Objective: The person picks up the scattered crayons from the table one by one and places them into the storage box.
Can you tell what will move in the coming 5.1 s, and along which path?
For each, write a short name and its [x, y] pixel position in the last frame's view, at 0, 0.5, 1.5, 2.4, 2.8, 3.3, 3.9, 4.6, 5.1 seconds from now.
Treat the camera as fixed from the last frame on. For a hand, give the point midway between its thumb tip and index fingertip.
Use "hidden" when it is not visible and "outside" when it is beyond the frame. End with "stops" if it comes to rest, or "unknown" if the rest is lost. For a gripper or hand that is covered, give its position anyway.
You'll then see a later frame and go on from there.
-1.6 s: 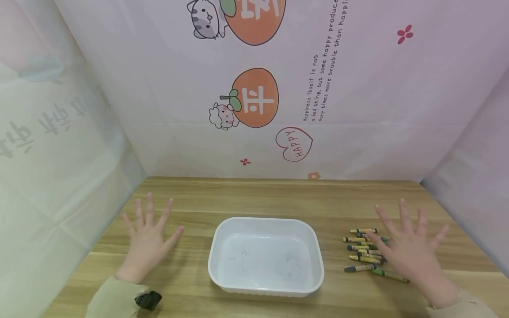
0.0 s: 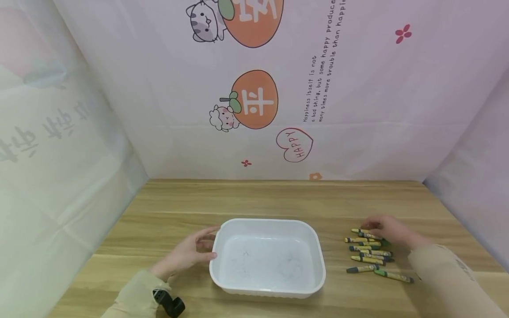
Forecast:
light yellow crayon: [364, 231] [362, 224] [279, 210] [239, 243] [239, 249] stops
right hand: [371, 231] [369, 226] [290, 211] [247, 242] [247, 249] [246, 241] [266, 219] [340, 227] [368, 228]

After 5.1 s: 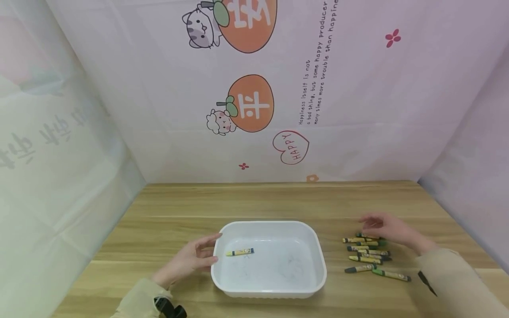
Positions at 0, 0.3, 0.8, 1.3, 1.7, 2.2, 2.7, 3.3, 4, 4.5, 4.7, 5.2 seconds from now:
gray-blue crayon: [369, 235] [369, 235] [369, 236] [364, 226] [350, 214] [294, 201] [243, 225] [242, 247] stops
right hand: [365, 227] [373, 233] [374, 235] [367, 227] [354, 216] [299, 203] [249, 227] [245, 246] [247, 246] [244, 244] [243, 240] [262, 221]

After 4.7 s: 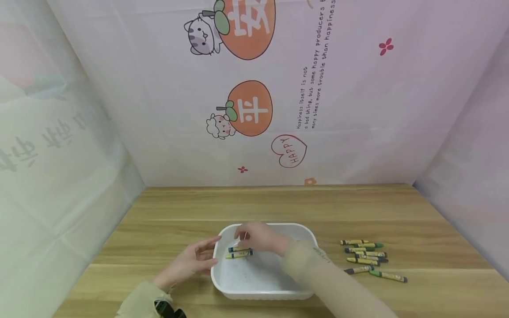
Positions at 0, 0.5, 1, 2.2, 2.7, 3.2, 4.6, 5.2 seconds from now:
yellow crayon: [355, 242] [355, 242] hidden [353, 242] [352, 240] [352, 237] [255, 224] [242, 252]
right hand: [242, 242] [262, 223] [304, 233] [351, 241] [350, 241] [349, 238] [253, 228] [242, 254]

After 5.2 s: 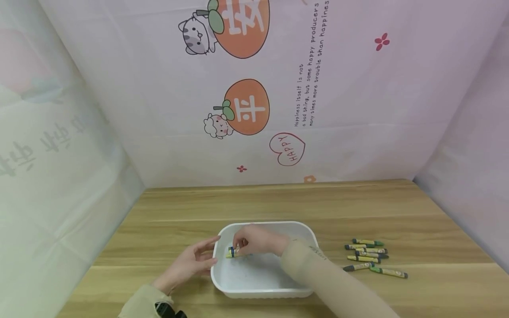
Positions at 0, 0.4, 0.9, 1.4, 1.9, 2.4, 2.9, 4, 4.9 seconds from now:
right hand: [241, 253] [242, 259] [243, 257] [242, 244] [270, 223] [316, 220] [353, 225] [364, 240] [362, 233]

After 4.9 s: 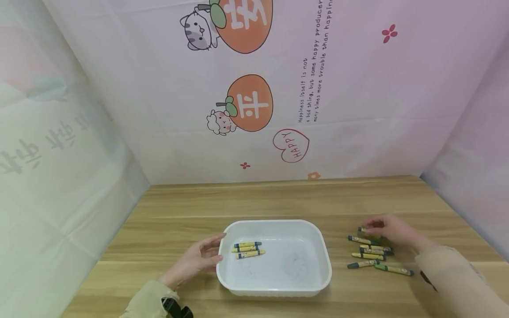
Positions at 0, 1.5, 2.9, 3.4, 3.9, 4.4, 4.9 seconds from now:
green crayon: [372, 231] [268, 217] [253, 257] [264, 285] stops
right hand: [368, 231] [264, 216] [249, 257] [249, 253] [251, 241] [278, 222] [340, 221]

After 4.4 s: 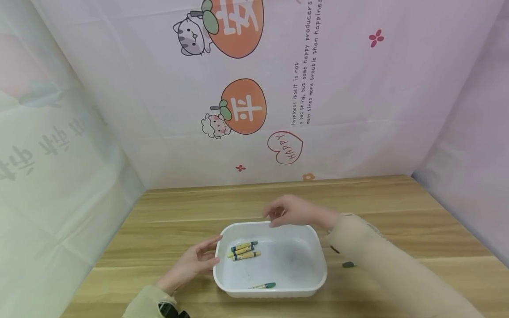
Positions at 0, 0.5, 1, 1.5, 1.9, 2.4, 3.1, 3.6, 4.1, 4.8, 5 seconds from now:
dark green crayon: [358, 239] [358, 239] [358, 239] [358, 238] [357, 238] [356, 234] [332, 227] [290, 218] [251, 242] [247, 257] [248, 260]
right hand: [273, 223] [334, 220] [358, 230] [358, 236] [356, 238] [355, 234] [330, 224] [289, 218] [251, 244] [247, 260] [247, 259]

